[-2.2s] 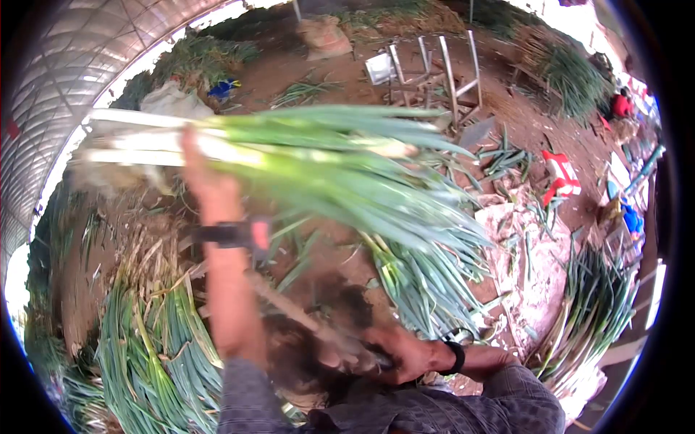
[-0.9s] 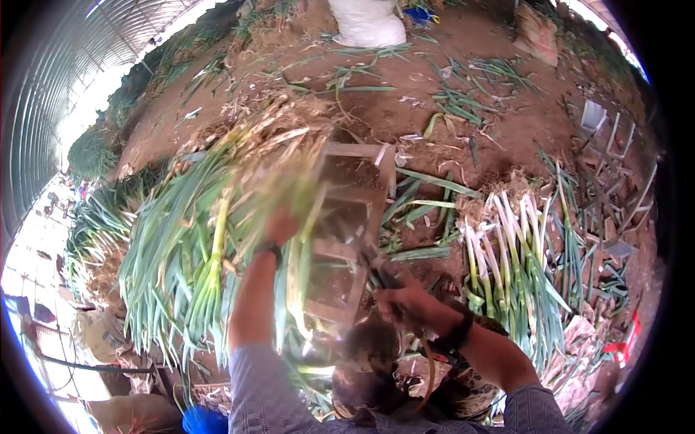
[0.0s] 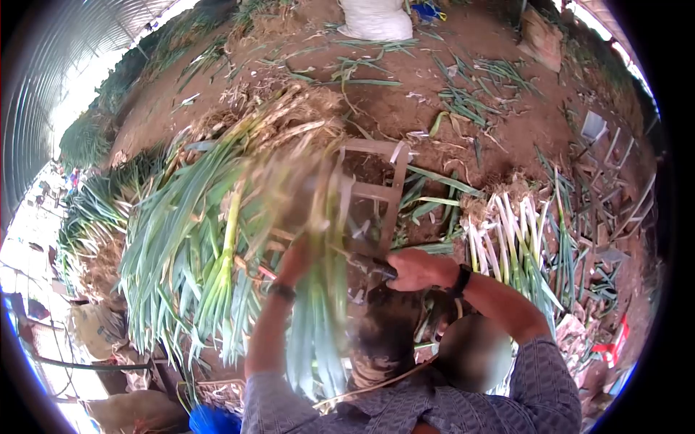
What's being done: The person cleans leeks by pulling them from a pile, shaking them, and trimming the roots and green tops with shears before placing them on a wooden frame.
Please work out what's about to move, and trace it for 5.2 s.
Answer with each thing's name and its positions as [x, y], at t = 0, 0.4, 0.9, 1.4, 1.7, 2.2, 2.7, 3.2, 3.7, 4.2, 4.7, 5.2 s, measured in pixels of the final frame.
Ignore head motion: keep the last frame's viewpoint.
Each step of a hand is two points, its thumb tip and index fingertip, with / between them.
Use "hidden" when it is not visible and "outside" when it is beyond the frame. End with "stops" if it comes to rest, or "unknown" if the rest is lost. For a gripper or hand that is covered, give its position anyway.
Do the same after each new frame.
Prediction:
dark-handled metal shears: [369, 265] [367, 233] [359, 217] [365, 232] [367, 250] [370, 255] [375, 265] [379, 265] [372, 262] [359, 270] [367, 265] [364, 259]
long leek with white stalk: [315, 250] [312, 246] [311, 238] [299, 238] [285, 226] [304, 241] [307, 244] [313, 245] [307, 243] [307, 242] [305, 241] [300, 229]
left hand: [315, 247]/[312, 236] [315, 234]/[312, 227] [314, 225]/[311, 220] [299, 211]/[303, 216] [281, 196]/[295, 199] [304, 227]/[300, 221] [319, 248]/[315, 238] [308, 257]/[307, 245] [300, 251]/[305, 246] [301, 246]/[303, 242] [319, 243]/[302, 239] [300, 242]/[295, 235]
right hand: [393, 282]/[400, 268] [379, 256]/[392, 249] [370, 234]/[376, 227] [379, 255]/[383, 242] [385, 274]/[381, 248] [384, 281]/[371, 239] [391, 287]/[393, 273] [394, 285]/[395, 268] [388, 282]/[387, 263] [377, 286]/[371, 260] [374, 293]/[367, 260] [385, 280]/[392, 275]

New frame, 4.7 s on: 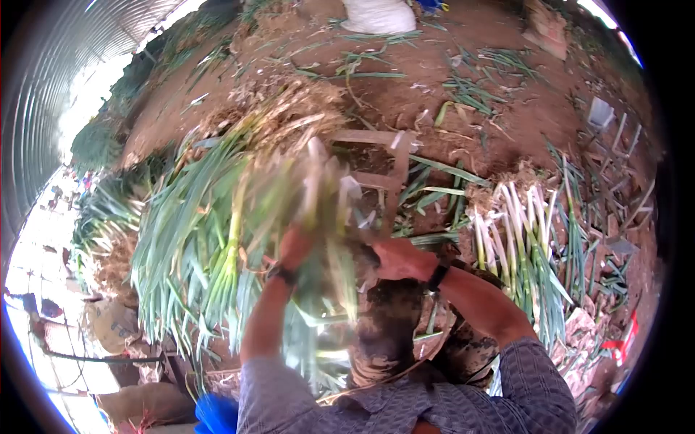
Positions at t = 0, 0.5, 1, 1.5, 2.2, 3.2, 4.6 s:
dark-handled metal shears: [362, 251] [360, 245] [353, 243] [360, 251] [352, 236] [356, 237] [346, 236]
long leek with white stalk: [306, 230] [306, 221] [326, 209] [323, 213] [301, 232] [304, 252] [294, 254]
left hand: [320, 232]/[304, 229] [302, 232]/[298, 225] [315, 224]/[314, 228] [299, 214]/[314, 215] [307, 242]/[307, 242] [306, 259]/[311, 258] [298, 258]/[309, 265]
right hand: [367, 278]/[362, 246] [381, 266]/[388, 262] [374, 270]/[378, 262] [383, 268]/[386, 261] [366, 260]/[370, 243] [369, 259]/[374, 244] [361, 256]/[363, 242]

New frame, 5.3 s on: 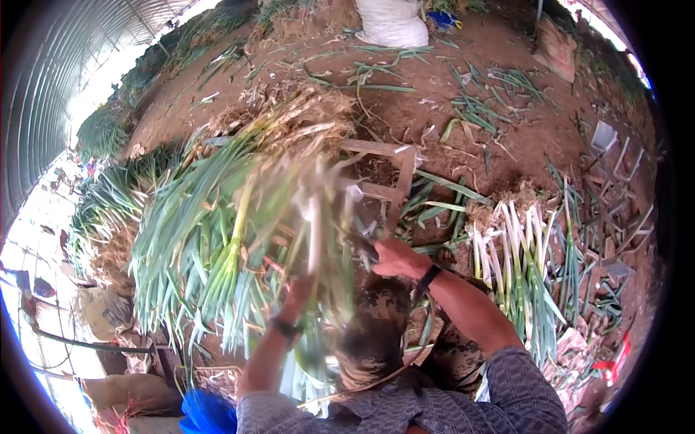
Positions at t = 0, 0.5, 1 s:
dark-handled metal shears: [362, 246] [368, 221] [358, 225]
long leek with white stalk: [313, 271] [318, 260] [321, 259]
left hand: [305, 277]/[314, 284] [314, 264]/[322, 267] [246, 175]/[225, 146]
right hand: [376, 266]/[378, 254] [363, 250]/[370, 241] [366, 262]/[367, 251]

